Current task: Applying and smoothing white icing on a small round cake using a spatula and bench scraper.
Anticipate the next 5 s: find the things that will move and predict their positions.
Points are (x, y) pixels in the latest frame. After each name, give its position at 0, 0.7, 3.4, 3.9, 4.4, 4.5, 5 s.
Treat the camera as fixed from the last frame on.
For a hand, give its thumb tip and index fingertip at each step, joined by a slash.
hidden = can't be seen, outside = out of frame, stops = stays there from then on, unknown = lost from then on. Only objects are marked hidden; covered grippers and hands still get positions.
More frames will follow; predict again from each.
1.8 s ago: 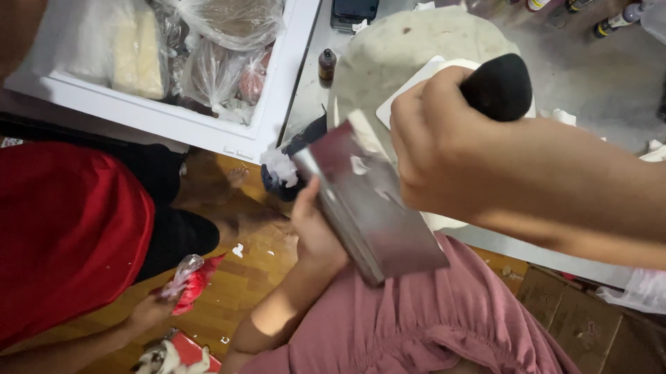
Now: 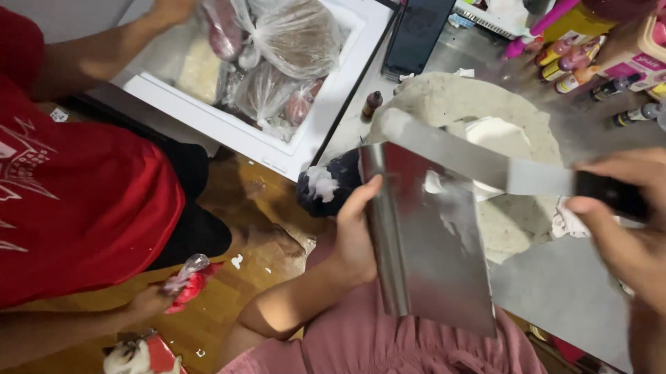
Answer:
steel bench scraper: (429, 237) (396, 217) (387, 227) (387, 230) (384, 226) (388, 229) (388, 235)
black-handled offset spatula: (536, 177) (559, 232) hidden (567, 104) (475, 149) (461, 158) (507, 52)
round turntable with small white cake: (468, 171) (468, 171) (468, 171) (468, 169) (483, 172) (480, 174) (469, 199)
left hand: (371, 180)/(399, 181) (348, 169)/(373, 182) (341, 190)/(372, 187) (351, 186)/(381, 185) (346, 186)/(380, 184) (350, 188)/(384, 185) (350, 192)/(380, 192)
right hand: (572, 202)/(598, 186) (607, 273)/(607, 249) unknown

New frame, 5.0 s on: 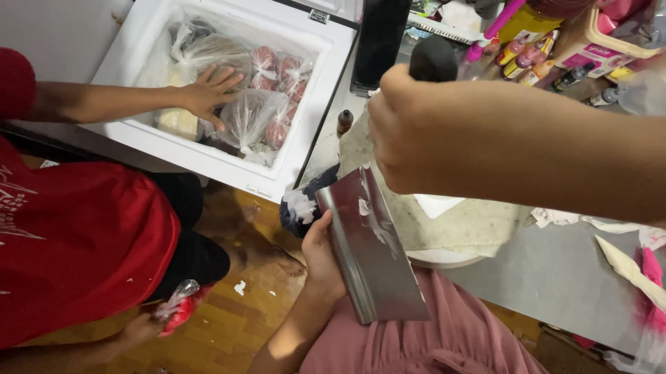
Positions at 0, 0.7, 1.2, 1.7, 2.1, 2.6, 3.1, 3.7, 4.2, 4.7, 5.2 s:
steel bench scraper: (373, 247) (379, 251) (378, 252) (384, 254) (393, 257) (387, 260) (384, 257) (363, 234) (365, 241) (377, 246) (378, 238)
black-handled offset spatula: (432, 64) (469, 41) (480, 41) (480, 81) (483, 73) (432, 89) (392, 101) (473, 41) (446, 99) (460, 109) (469, 116)
round turntable with small white cake: (437, 203) (439, 184) (440, 183) (439, 208) (442, 211) (447, 180) (445, 181) (448, 184) (446, 172) (445, 168) (455, 166)
left hand: (329, 212)/(358, 206) (339, 213)/(368, 206) (336, 211)/(365, 207) (348, 208)/(380, 204) (359, 210)/(393, 212) (355, 214)/(386, 218) (352, 215)/(384, 219) (324, 209)/(357, 198) (331, 208)/(362, 202) (339, 208)/(372, 203) (332, 204)/(365, 194)
right hand: (448, 122)/(451, 104) (464, 108)/(467, 88) (463, 111)/(486, 95) (459, 126)/(481, 102) (458, 120)/(476, 98) (459, 86)/(483, 81) (442, 96)/(469, 95) (447, 114)/(464, 105) (440, 145)/(451, 117) (457, 150)/(468, 123) (473, 165)/(480, 124)

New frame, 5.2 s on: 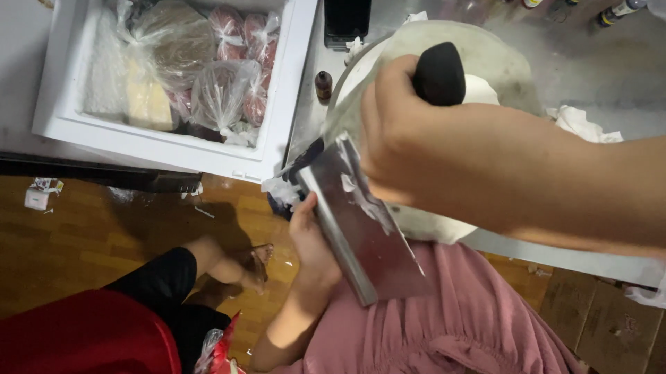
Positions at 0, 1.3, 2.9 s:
steel bench scraper: (362, 221) (334, 218) (335, 216)
black-handled offset spatula: (438, 79) (614, 174) hidden
round turntable with small white cake: (437, 133) (399, 118) (399, 118)
left hand: (309, 191)/(343, 176) (281, 213)/(299, 190) (273, 230)/(291, 209)
right hand: (449, 136)/(451, 88) (610, 214)/(633, 198) unknown

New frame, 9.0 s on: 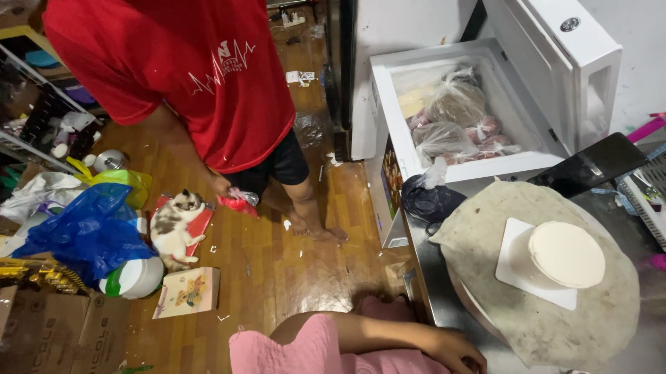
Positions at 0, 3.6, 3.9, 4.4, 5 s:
round turntable with small white cake: (539, 270) (547, 281) (533, 284) (529, 302) (534, 309)
left hand: outside (470, 247)/(472, 243) (483, 238)/(487, 236) (514, 225)/(514, 232) (513, 234)/(515, 243)

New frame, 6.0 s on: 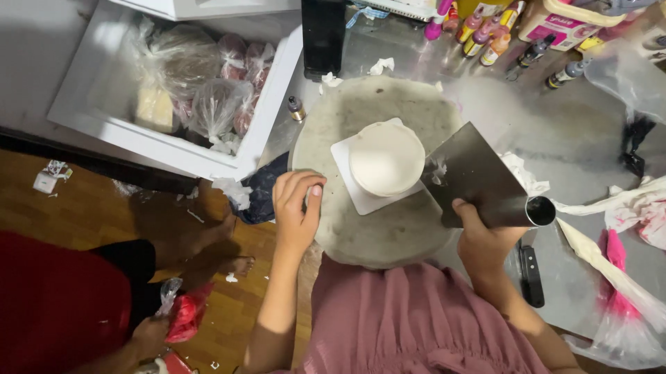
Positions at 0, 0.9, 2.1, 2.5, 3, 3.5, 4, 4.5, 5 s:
steel bench scraper: (482, 181) (484, 184) (487, 188) (489, 188) (488, 190) (487, 192) (483, 195) (487, 191) (494, 194)
round turntable with small white cake: (379, 170) (380, 167) (388, 159) (388, 155) (389, 154) (390, 159) (385, 163) (391, 159) (398, 159)
left hand: (318, 186)/(321, 183) (346, 226)/(345, 219) (365, 245)/(363, 230) (362, 235)/(357, 213) (360, 235)/(354, 215) (359, 234)/(353, 217) (351, 232)/(348, 214) (352, 227)/(347, 207) (367, 239)/(361, 214)
right hand: (460, 202)/(492, 192) (459, 203)/(479, 198) (462, 206)/(480, 203) (463, 206)/(482, 202) (464, 206)/(483, 200) (463, 209)/(479, 203) (459, 212)/(474, 210) (463, 209)/(482, 204) (468, 210)/(497, 206)

